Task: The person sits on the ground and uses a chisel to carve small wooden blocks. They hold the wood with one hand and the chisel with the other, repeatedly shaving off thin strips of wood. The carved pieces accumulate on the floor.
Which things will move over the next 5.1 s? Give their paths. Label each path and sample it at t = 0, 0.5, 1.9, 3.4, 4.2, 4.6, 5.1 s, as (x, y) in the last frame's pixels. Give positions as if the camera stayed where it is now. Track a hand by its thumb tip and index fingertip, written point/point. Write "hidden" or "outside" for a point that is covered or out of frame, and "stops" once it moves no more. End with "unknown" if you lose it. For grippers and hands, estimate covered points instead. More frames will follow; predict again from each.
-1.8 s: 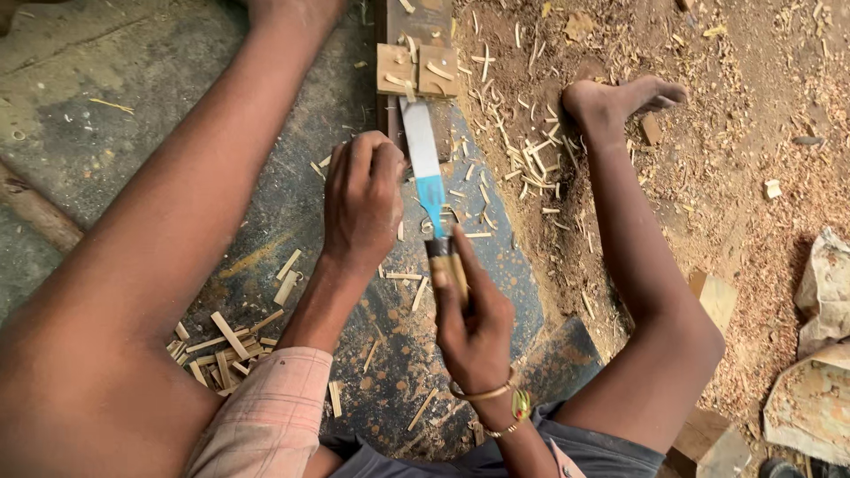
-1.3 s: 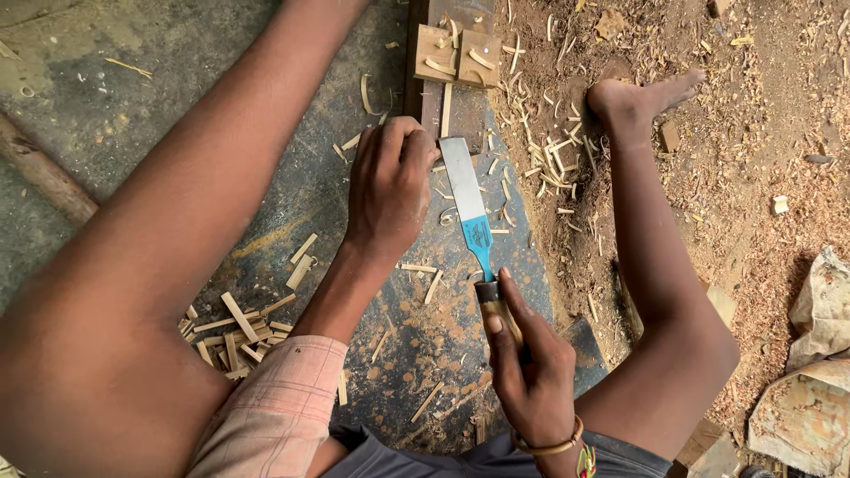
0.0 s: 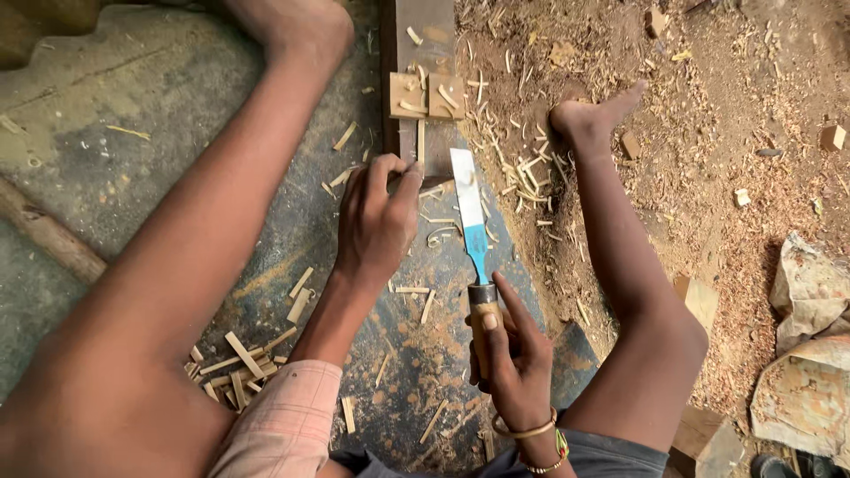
chisel with blue blade and wooden handle: (477, 252) (453, 252) (480, 256) (454, 239) (469, 257) (463, 264) (467, 256)
left hand: (410, 180)/(416, 164) (415, 176)/(410, 173) (421, 180)/(423, 168) (409, 169)/(392, 182) (420, 176)/(401, 169) stops
right hand: (488, 314)/(496, 270) (473, 314)/(477, 272) (496, 315)/(499, 276) (471, 290)/(483, 252) (480, 330)/(504, 276) (483, 333)/(490, 291) (489, 330)/(494, 287)

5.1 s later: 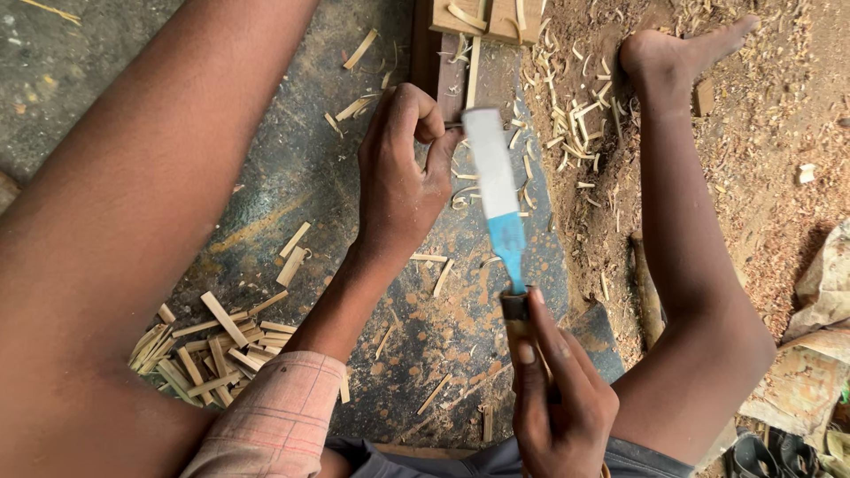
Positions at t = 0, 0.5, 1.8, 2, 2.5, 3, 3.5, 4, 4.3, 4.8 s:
chisel with blue blade and wooden handle: (509, 248) (493, 234) (548, 206) (519, 228) (508, 243) (491, 183) (557, 222) (511, 236) (505, 230) (500, 230)
thin pale wooden strip: (473, 72) (473, 72) (473, 72) (473, 72) (473, 72) (474, 83) (474, 94) (471, 86) (467, 86) (470, 78)
left hand: (456, 133)/(432, 132) (451, 133)/(428, 135) (465, 137)/(440, 141) (461, 138)/(439, 137) (457, 135)/(438, 129) (456, 136)/(436, 131) (466, 149)/(463, 115) (458, 133)/(455, 126) (460, 128)/(450, 128) (460, 127)/(448, 125)
right hand: (527, 344)/(541, 295) (503, 324)/(516, 276) (544, 298)/(564, 246) (528, 306)/(543, 257) (522, 328)/(538, 273) (500, 272)/(514, 228) (557, 311)/(573, 262) (526, 311)/(533, 267) (522, 309)/(529, 265) (518, 309)/(523, 264)

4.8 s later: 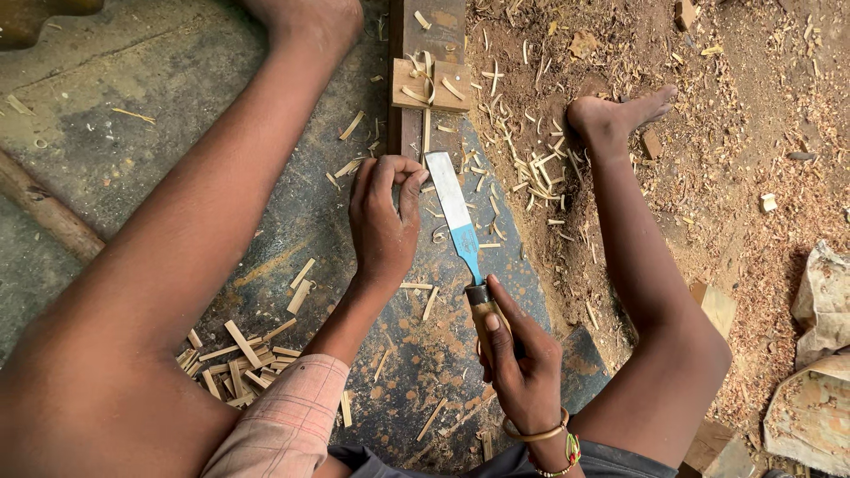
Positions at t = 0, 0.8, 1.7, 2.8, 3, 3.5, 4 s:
chisel with blue blade and wooden handle: (467, 252) (464, 245) (464, 254) (447, 216) (498, 223) (465, 254) (465, 219)
right hand: (489, 319)/(492, 281) (482, 309)/(488, 271) (485, 321)/(490, 281) (464, 277)/(474, 238) (499, 297)/(514, 255) (483, 319)/(487, 279) (478, 282)/(481, 246)

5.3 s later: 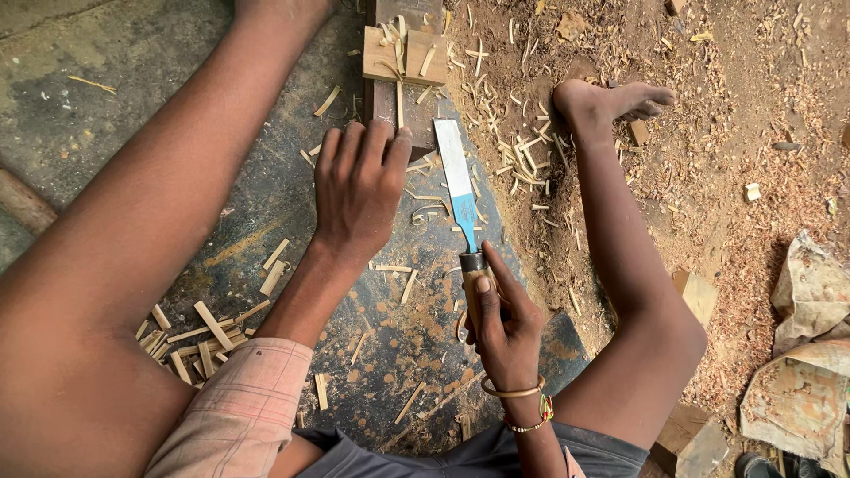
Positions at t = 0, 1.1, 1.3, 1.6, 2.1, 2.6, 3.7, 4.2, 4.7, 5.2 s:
chisel with blue blade and wooden handle: (466, 222) (470, 235) (464, 228) (463, 224) (454, 223) (446, 231) (414, 183) (489, 178) (458, 266) (468, 258)
left hand: (396, 149)/(400, 131) (397, 134)/(428, 122) (398, 136)/(429, 124) (402, 147)/(395, 96) (408, 146)/(359, 74) (396, 140)/(354, 67) (395, 138)/(361, 62) (398, 145)/(379, 96) (419, 152)/(401, 132) (397, 146)/(397, 137)
right hand: (480, 280)/(486, 244) (492, 303)/(499, 261) (491, 297)/(497, 253) (494, 292)/(497, 248) (475, 292)/(480, 252) (469, 298)/(476, 255) (422, 248)/(432, 208) (484, 258)/(503, 218) (477, 320)/(484, 287) (482, 311)/(486, 279)

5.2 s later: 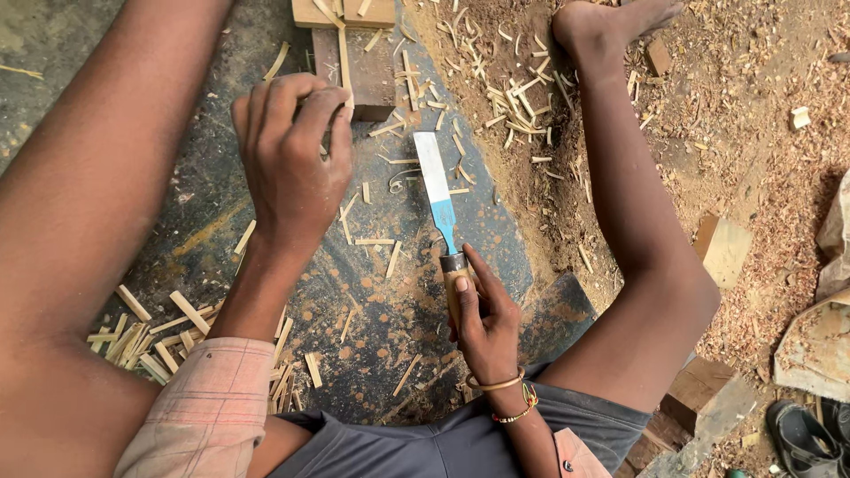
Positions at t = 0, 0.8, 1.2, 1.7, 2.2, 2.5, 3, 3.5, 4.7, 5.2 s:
chisel with blue blade and wooden handle: (445, 226) (396, 195) (388, 192) (385, 193) (362, 144) (397, 154) (440, 196) (398, 204) (428, 253) (423, 280)
thin pale wooden strip: (344, 64) (329, 62) (329, 62) (329, 62) (329, 62) (329, 62) (347, 53) (349, 72) (364, 82) (444, 244)
left hand: (346, 106)/(342, 96) (337, 103)/(311, 93) (348, 107)/(314, 86) (343, 99)/(304, 69) (345, 95)/(294, 70) (344, 100)/(327, 83) (348, 98)/(348, 92) (348, 103)/(317, 57) (339, 100)/(335, 90) (391, 240)/(404, 220)
right hand: (461, 281)/(467, 246) (420, 270)/(430, 222) (419, 266)/(426, 217) (419, 267)/(428, 216) (386, 221)/(392, 173) (405, 227)/(426, 177) (452, 266)/(469, 218) (424, 269)/(428, 222) (430, 312)/(453, 274) (426, 329)/(448, 314)

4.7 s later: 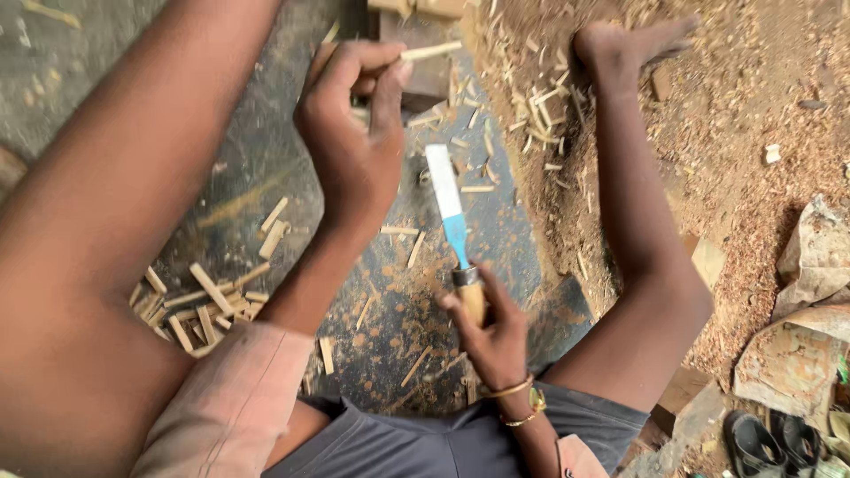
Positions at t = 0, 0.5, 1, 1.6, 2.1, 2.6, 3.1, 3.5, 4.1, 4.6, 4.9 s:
chisel with blue blade and wooden handle: (456, 239) (444, 266) (453, 234) (453, 234) (453, 234) (453, 234) (453, 234) (453, 234) (453, 234) (453, 234) (439, 228)
thin pale wooden strip: (428, 52) (511, 225) (524, 201) (512, 219) hidden hidden hidden hidden hidden hidden hidden
short flat wooden strip: (274, 214) (274, 214) (274, 214) (274, 214) (274, 214) (274, 214) (254, 177) (254, 178) hidden hidden hidden
left hand: (401, 68)/(398, 57) (464, 216)/(474, 197) (493, 192)/(492, 191) (479, 207)/(476, 196) (433, 170)/(430, 155) (263, 208)/(253, 189) (241, 184)/(229, 169) (244, 193)/(240, 180) (191, 278)/(146, 259) (303, 335)/(308, 330) (301, 325)/(305, 318)
right hand: (452, 298)/(476, 262) (443, 316)/(465, 302) (519, 274)/(555, 237) (526, 244)/(524, 235) (520, 234)/(526, 202) (431, 290)/(453, 251) (444, 285)/(465, 252) (444, 284)/(464, 254) (435, 275)/(455, 246) (446, 259)/(465, 234) (422, 281)/(425, 261)

